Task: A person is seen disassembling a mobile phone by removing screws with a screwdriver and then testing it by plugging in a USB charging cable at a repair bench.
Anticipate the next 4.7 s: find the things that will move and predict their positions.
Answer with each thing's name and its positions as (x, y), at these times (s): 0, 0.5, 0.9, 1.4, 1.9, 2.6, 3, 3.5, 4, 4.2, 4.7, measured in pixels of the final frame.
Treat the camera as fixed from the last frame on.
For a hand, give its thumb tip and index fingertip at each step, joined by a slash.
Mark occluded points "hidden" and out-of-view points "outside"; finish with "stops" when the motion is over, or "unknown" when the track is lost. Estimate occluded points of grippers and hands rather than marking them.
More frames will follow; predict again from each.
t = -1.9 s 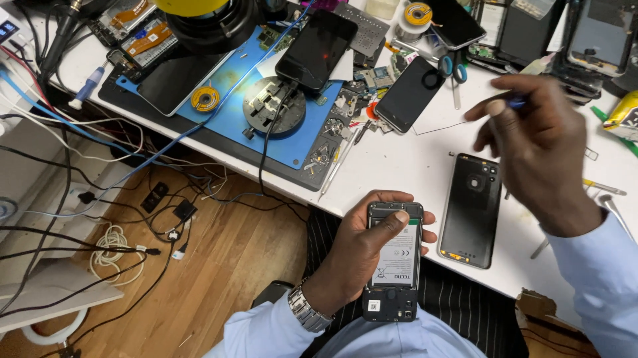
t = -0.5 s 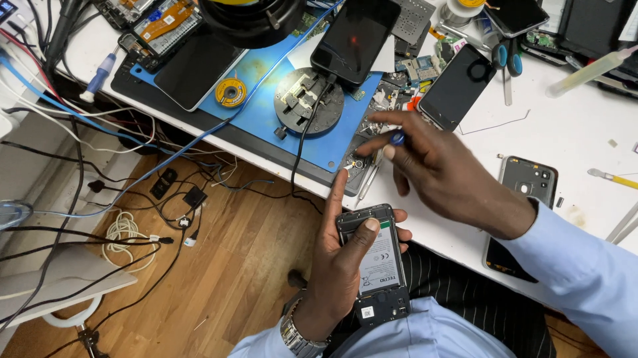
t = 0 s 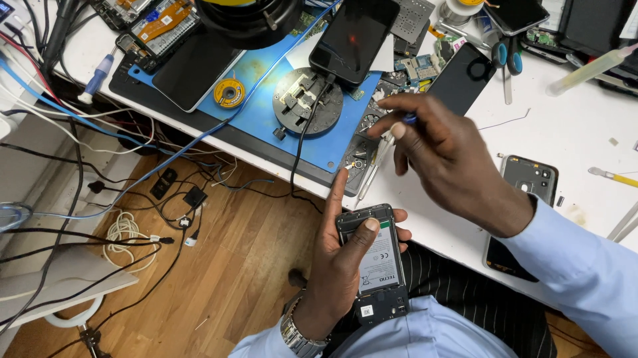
Tecno smartphone: (374, 265) (373, 266) (375, 267) (426, 267) (519, 276) (540, 278) (537, 277) (517, 266) (511, 265) (499, 260) (481, 256)
blue-capped precision screwdriver: (397, 127) (385, 136) (392, 132) (539, 187) outside outside outside outside (636, 232) (577, 220) (550, 210)
left hand: (375, 220)/(345, 169) (374, 222)/(372, 190) (379, 222)/(379, 197) (438, 216)/(435, 199) (544, 214)/(540, 209) (563, 218)/(552, 210) (560, 218)/(551, 209) (547, 222)/(532, 192) (544, 220)/(529, 187) (531, 212)/(523, 184) (510, 204)/(502, 177)
right hand: (395, 129)/(381, 107) (380, 132)/(386, 121) (388, 126)/(395, 113) (546, 177)/(590, 160) outside outside outside outside (618, 233)/outside (546, 228)/(570, 244) (544, 219)/(514, 194)

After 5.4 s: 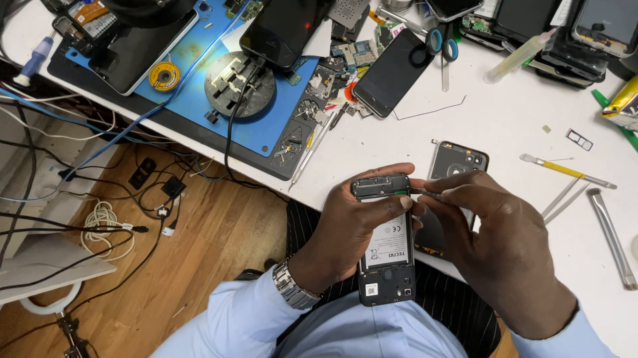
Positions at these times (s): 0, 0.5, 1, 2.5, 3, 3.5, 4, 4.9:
Tecno smartphone: (385, 241) (379, 241) (372, 240) (371, 236) (376, 234) (376, 234) (378, 234) (381, 235)
blue-capped precision screwdriver: (444, 197) (454, 158) (329, 99) (435, 128) (435, 190) (431, 189) (431, 191) (444, 199)
left hand: (411, 199)/(414, 166) (400, 189)/(411, 171) (397, 191)/(409, 180) (388, 173)/(400, 168) (394, 174)/(406, 170) (394, 176)/(407, 171) (394, 176)/(407, 170) (403, 188)/(415, 178)
right hand: (432, 202)/(433, 206) (416, 158)/(441, 133) (327, 104)/(309, 94) (414, 114)/(448, 87) (424, 188)/(454, 168) (416, 188)/(442, 170) (414, 191)/(439, 173) (434, 195)/(456, 175)

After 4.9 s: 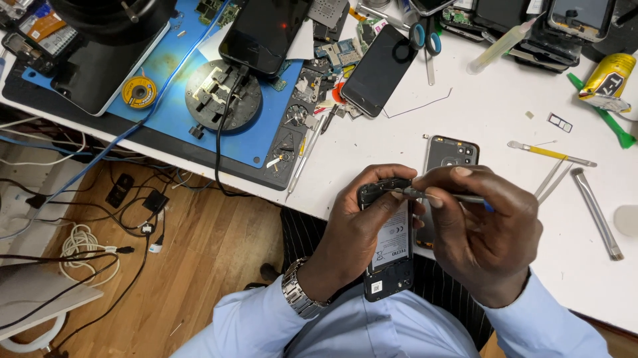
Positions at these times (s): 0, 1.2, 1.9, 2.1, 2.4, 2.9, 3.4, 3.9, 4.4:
Tecno smartphone: (388, 240) (389, 239) (421, 263) (440, 252) (466, 183) outside (617, 135) outside outside
blue-capped precision screwdriver: (447, 197) (406, 175) (488, 140) (515, 101) (517, 84) stops
phone back cover: (446, 192) (446, 192) (446, 192) (446, 192) (446, 192) (446, 192) (445, 199) (513, 163) (554, 152)
left hand: (406, 190)/(415, 179) (410, 203)/(404, 163) (447, 221)/(437, 186) (475, 206)/(463, 177) (469, 119)/(452, 89) (584, 128)/(586, 128) (465, 156)/(458, 145) (555, 87)/(541, 93) outside
right hand: (438, 195)/(460, 175) (402, 186)/(423, 207) (528, 170)/(532, 174) (552, 122)/(548, 108) (546, 195)/(568, 142) outside outside/(622, 117) outside outside

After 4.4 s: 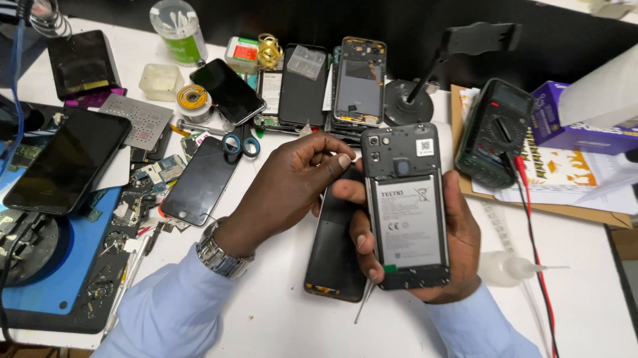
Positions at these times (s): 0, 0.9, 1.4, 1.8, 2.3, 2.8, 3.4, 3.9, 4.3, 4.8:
Tecno smartphone: (406, 207) (403, 191) (431, 173) (424, 175) (427, 173) (421, 174) (422, 148) (422, 150) (418, 147) (409, 150)
phone back cover: (341, 234) (335, 209) (318, 268) (341, 311) (334, 304) (324, 299) (318, 285) (323, 283) stops
left hand: (347, 156)/(355, 163) (317, 136)/(328, 145) (366, 189)/(365, 206) (404, 239)/(399, 249) (396, 221)/(362, 242) (378, 220)/(354, 239) (368, 205)/(373, 221) (368, 202)/(400, 195) (373, 203)/(398, 189) (374, 212)/(396, 196)
right hand: (455, 175)/(360, 165) (449, 168)/(371, 155) (480, 164)/(418, 130) (470, 162)/(403, 141) (473, 162)/(405, 140) (465, 160)/(400, 144) (383, 209)/(403, 152) (379, 208)/(405, 154) (379, 214)/(404, 155) (370, 211)/(396, 156)

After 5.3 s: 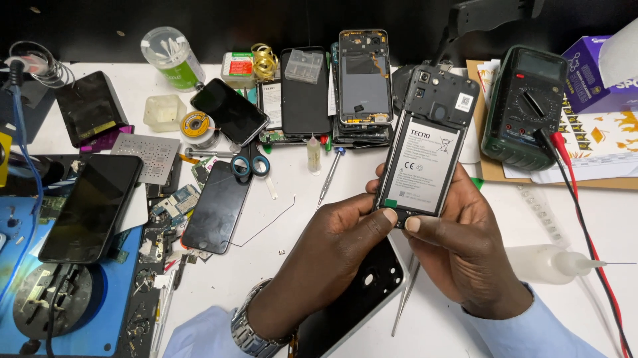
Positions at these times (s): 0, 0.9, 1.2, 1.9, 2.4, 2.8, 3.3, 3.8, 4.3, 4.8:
Tecno smartphone: (428, 149) (416, 158) (362, 183) (366, 181) (359, 184) (373, 184) (376, 192) (372, 211) (377, 214) (422, 199)
phone back cover: (349, 298) (329, 199) (345, 175) (363, 179) (359, 180) (376, 179) (380, 184) (375, 205) (379, 208) (420, 194)
left hand: (394, 211)/(418, 208) (272, 131)/(282, 138) (281, 141)/(297, 120) (296, 150)/(305, 139) (328, 164)/(332, 137) (306, 155)/(322, 138) (308, 166)/(316, 139) (365, 200)/(357, 169) (386, 214)/(374, 175) (401, 221)/(403, 191)
right hand: (405, 224)/(405, 153) (413, 220)/(431, 152) (362, 229)/(381, 182) (358, 228)/(374, 180) (363, 220)/(375, 188) (443, 196)/(435, 169) (440, 210)/(441, 190) (397, 225)/(393, 194) (408, 224)/(401, 199) (460, 186)/(470, 163)

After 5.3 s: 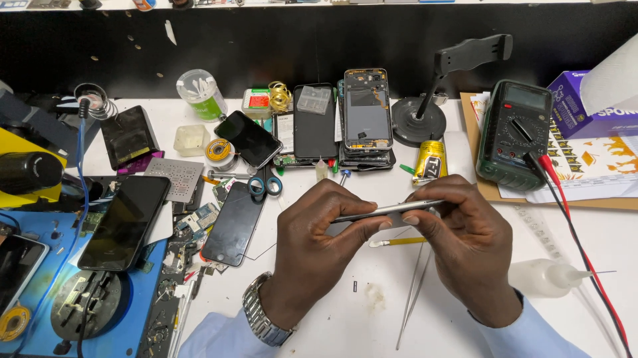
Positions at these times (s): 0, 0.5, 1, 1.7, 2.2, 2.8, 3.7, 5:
Tecno smartphone: (387, 212) (387, 218) (378, 213) (375, 215) (397, 215) (358, 210) (339, 214) (336, 246)
phone back cover: (387, 208) (387, 214) (378, 209) (375, 214) (397, 213) (358, 210) (339, 214) (336, 246)
left hand: (387, 221)/(372, 208) (387, 222)/(374, 213) (371, 219)/(365, 201) (384, 228)/(376, 212) (384, 230)/(380, 224) (355, 195)/(356, 164) (319, 182)/(319, 159) (345, 223)/(338, 220)
right hand: (411, 216)/(425, 187) (400, 224)/(395, 206) (419, 217)/(425, 206) (417, 218)/(421, 211) (394, 229)/(444, 189) (385, 235)/(394, 232) (352, 260)/(361, 250) (416, 212)/(413, 207)

